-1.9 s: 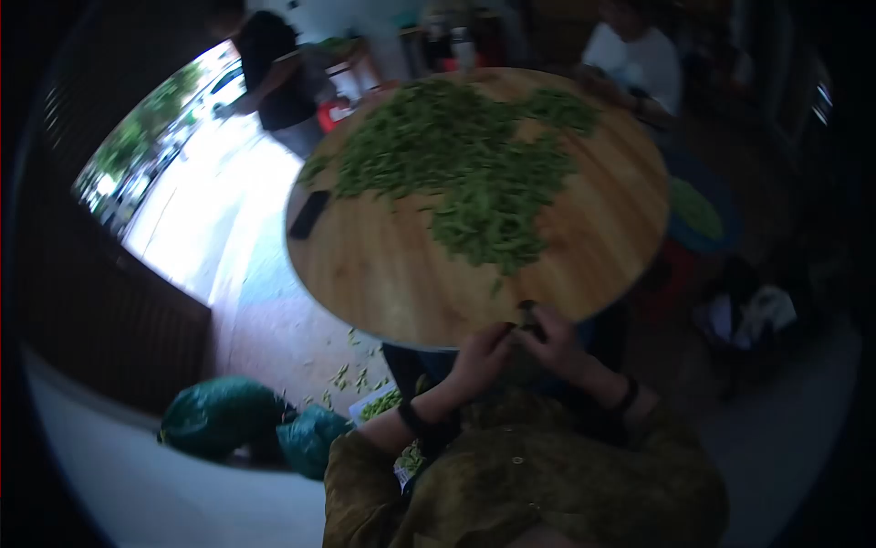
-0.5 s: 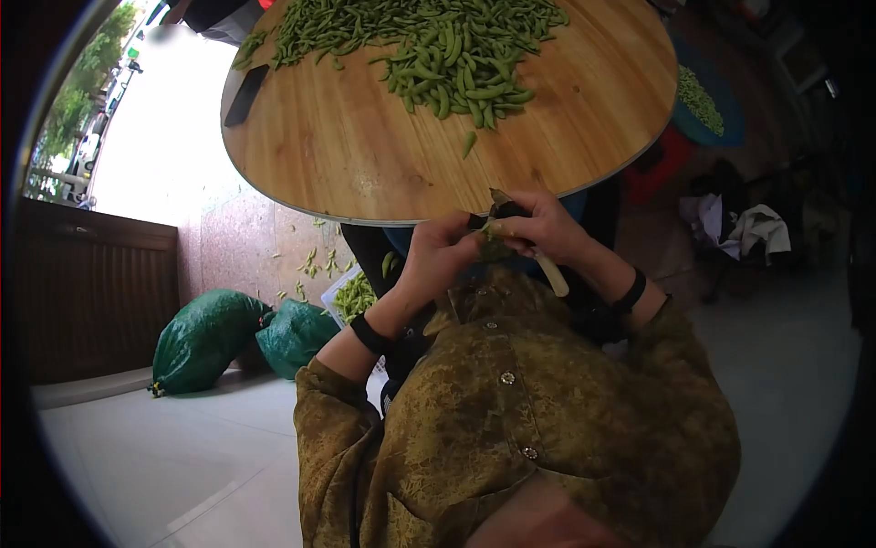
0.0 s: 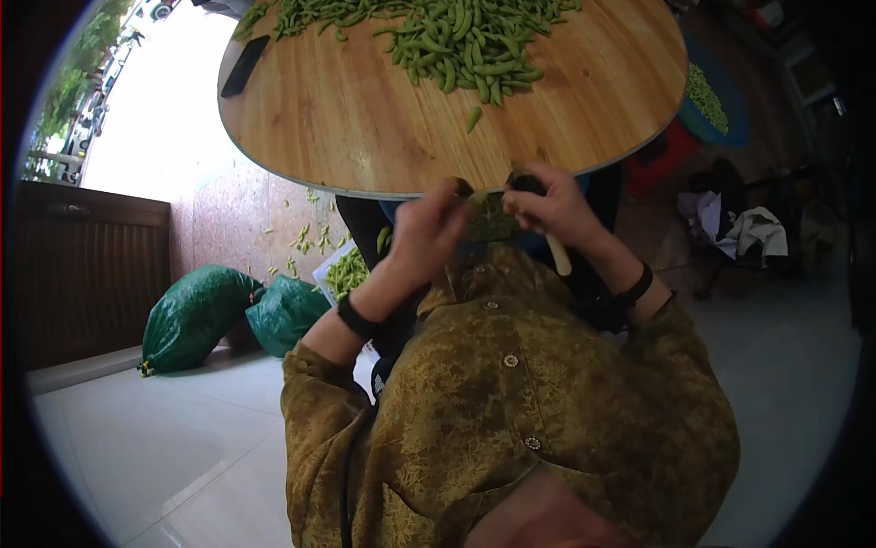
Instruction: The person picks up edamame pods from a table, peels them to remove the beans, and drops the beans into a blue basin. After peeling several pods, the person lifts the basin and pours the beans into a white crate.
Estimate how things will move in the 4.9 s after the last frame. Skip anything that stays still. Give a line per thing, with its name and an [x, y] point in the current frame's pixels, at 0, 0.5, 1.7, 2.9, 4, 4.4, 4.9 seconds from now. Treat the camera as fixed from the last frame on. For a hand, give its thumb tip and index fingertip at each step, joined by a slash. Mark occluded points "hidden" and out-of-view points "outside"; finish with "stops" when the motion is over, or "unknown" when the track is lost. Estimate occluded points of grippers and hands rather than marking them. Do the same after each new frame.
small knife with cream handle: [550, 238] [557, 216] [548, 227] [518, 186] [529, 199] [543, 208] [539, 219]
green edamame pod: [474, 119] [474, 119] [499, 153] [496, 191] hidden hidden hidden
green edamame pod: hidden hidden hidden hidden hidden [436, 92] [491, 134]
left hand: [456, 210]/[456, 206] [454, 137]/[442, 135] [492, 163]/[488, 159] [482, 186]/[481, 191] [423, 63]/[420, 58] [438, 101]/[434, 104] [484, 150]/[480, 151]
right hand: [509, 200]/[505, 193] [527, 181]/[517, 175] [524, 178]/[497, 157] [504, 200]/[499, 187] [512, 212]/[515, 197] [516, 154]/[491, 139] [515, 163]/[486, 144]

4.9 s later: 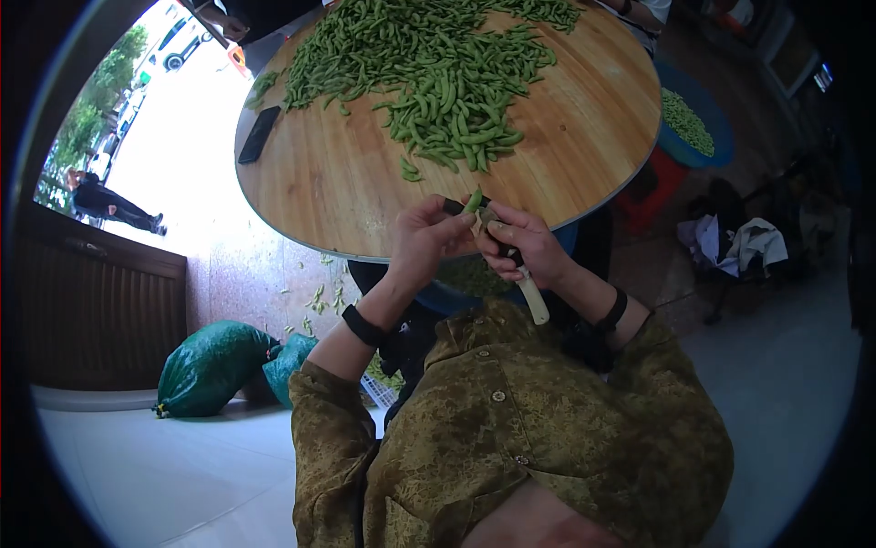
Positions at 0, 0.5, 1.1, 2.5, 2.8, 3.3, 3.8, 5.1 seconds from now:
small knife with cream handle: [520, 271] [519, 277] [527, 276] [499, 243] [493, 264] [496, 270] [526, 274] [514, 283]
green edamame pod: [474, 201] [471, 217] [479, 212] [474, 259] [476, 271] hidden hidden hidden
green edamame pod: [409, 167] [409, 167] [409, 167] [409, 167] [409, 167] [409, 167] hidden [468, 228]
left hand: [468, 216]/[466, 217] [464, 226]/[458, 226] [476, 225]/[465, 217] [463, 267]/[468, 268] [470, 272]/[471, 268] [387, 227]/[382, 219] [400, 189]/[393, 182] [458, 231]/[447, 218]
right hand: [494, 225]/[470, 210] [492, 231]/[467, 220] [499, 221]/[476, 216] [491, 250]/[494, 237] [488, 271]/[493, 254] [499, 279]/[498, 263] [495, 247]/[488, 241] [487, 247]/[469, 244]

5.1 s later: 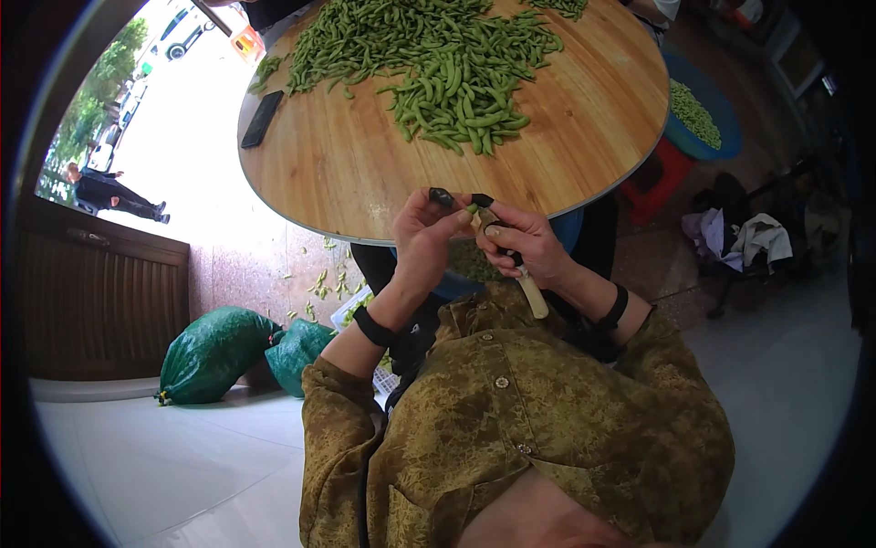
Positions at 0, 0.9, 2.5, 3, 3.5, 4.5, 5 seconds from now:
small knife with cream handle: [519, 267] [511, 232] [506, 257] [649, 157] hidden hidden hidden
green edamame pod: hidden hidden [466, 213] hidden hidden hidden [112, 336]
left hand: [462, 213]/[452, 200] [419, 254]/[422, 243] [457, 227]/[448, 216] unknown
right hand: [491, 229]/[474, 226] [499, 242]/[503, 226] [474, 220]/[470, 215] [692, 183]/[680, 173] unknown

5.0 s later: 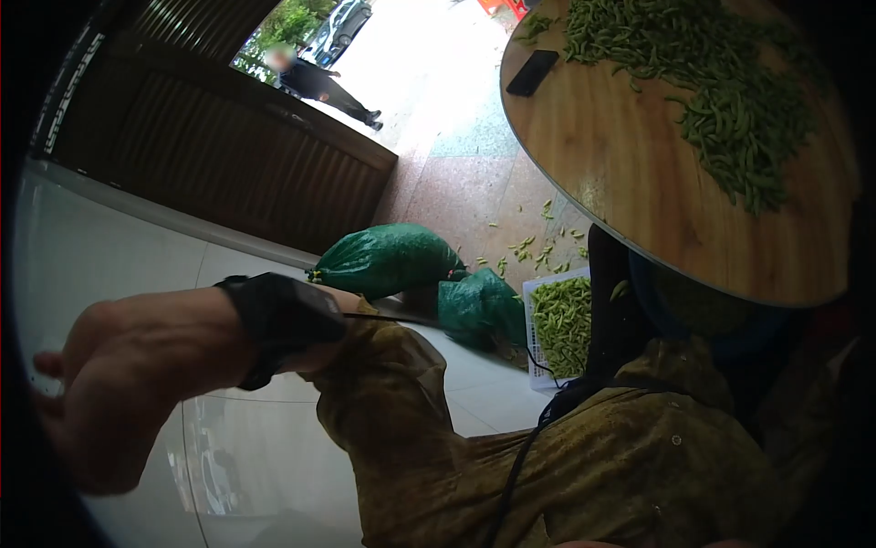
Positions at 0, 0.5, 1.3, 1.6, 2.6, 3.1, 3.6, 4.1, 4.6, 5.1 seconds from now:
green edamame pod: [386, 238] [539, 166] [712, 266] [742, 292] [736, 288] [737, 304] [736, 297] [744, 287] [735, 294] [734, 293]

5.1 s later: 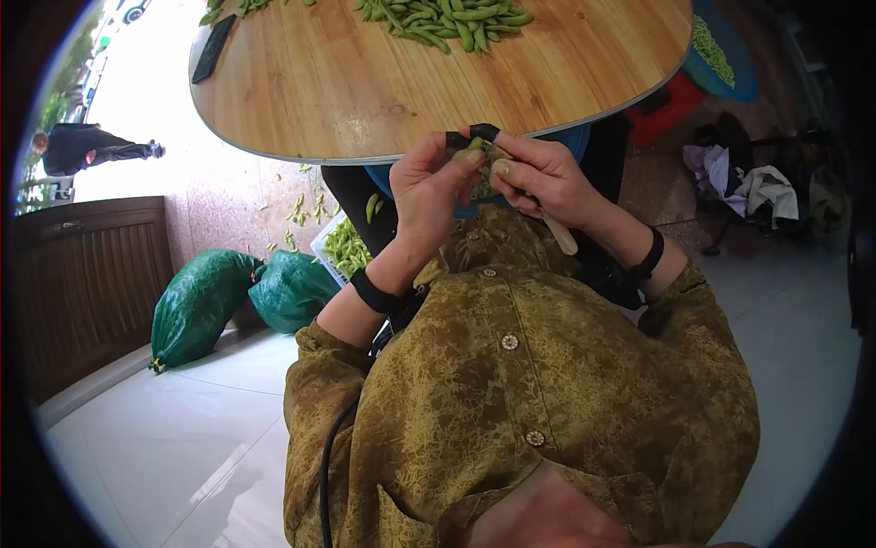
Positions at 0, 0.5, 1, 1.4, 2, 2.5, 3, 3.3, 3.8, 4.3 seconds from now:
small knife with cream handle: [539, 210] [550, 202] [544, 212] [548, 226] [521, 177] [510, 179] [514, 179] [518, 173] [544, 166] [527, 166]
green edamame pod: [475, 147] [490, 156] [499, 183] [413, 224] [315, 277] hidden hidden hidden hidden hidden
green edamame pod: hidden hidden hidden hidden hidden hidden hidden hidden [421, 38] [460, 71]
left hand: [474, 150]/[474, 141] [476, 157]/[485, 151] [481, 188]/[490, 183] [491, 202]/[485, 212] [325, 275]/[331, 282] [372, 342]/[373, 347] [286, 236]/[274, 238] [390, 60]/[396, 45] [417, 41]/[415, 35] [443, 81]/[450, 81]
right hand: [500, 165]/[469, 137] [508, 166]/[487, 160] [499, 180]/[499, 181] [502, 200]/[505, 196] [508, 189]/[517, 176] [511, 186]/[506, 169] [510, 197]/[510, 179] [507, 187]/[505, 174] [517, 116]/[496, 105] [490, 98]/[459, 96]

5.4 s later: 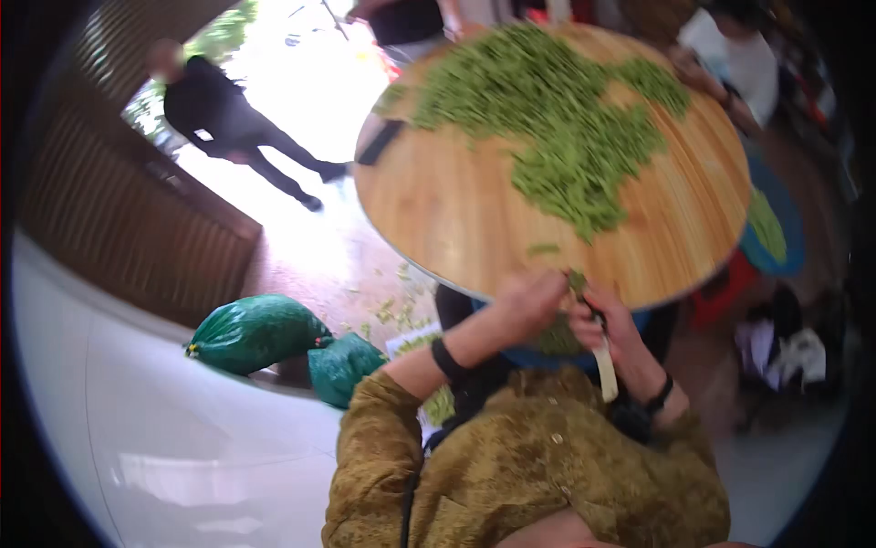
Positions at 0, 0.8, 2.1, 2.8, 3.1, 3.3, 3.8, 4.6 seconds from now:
small knife with cream handle: [601, 347] [588, 312] [574, 337] [579, 331] [566, 338] [572, 332] [603, 338] [592, 353]
green edamame pod: [575, 282] [574, 310] [568, 334] hidden hidden hidden hidden hidden
green edamame pod: [543, 249] [543, 249] [543, 249] [543, 249] [543, 249] [543, 249] [551, 246] [564, 296]
left hand: [560, 298]/[562, 285] [564, 320]/[563, 314] [563, 341]/[566, 330] [549, 343]/[549, 332] [478, 312]/[478, 304] [527, 268]/[533, 259] [541, 252]/[542, 242] [555, 302]/[559, 298]
right hand: [587, 290]/[573, 280] [576, 317]/[581, 298] [570, 347]/[577, 334] [574, 339]/[578, 322] [568, 348]/[575, 335] [568, 345]/[577, 335] [595, 301]/[583, 298] [580, 317]/[559, 299]

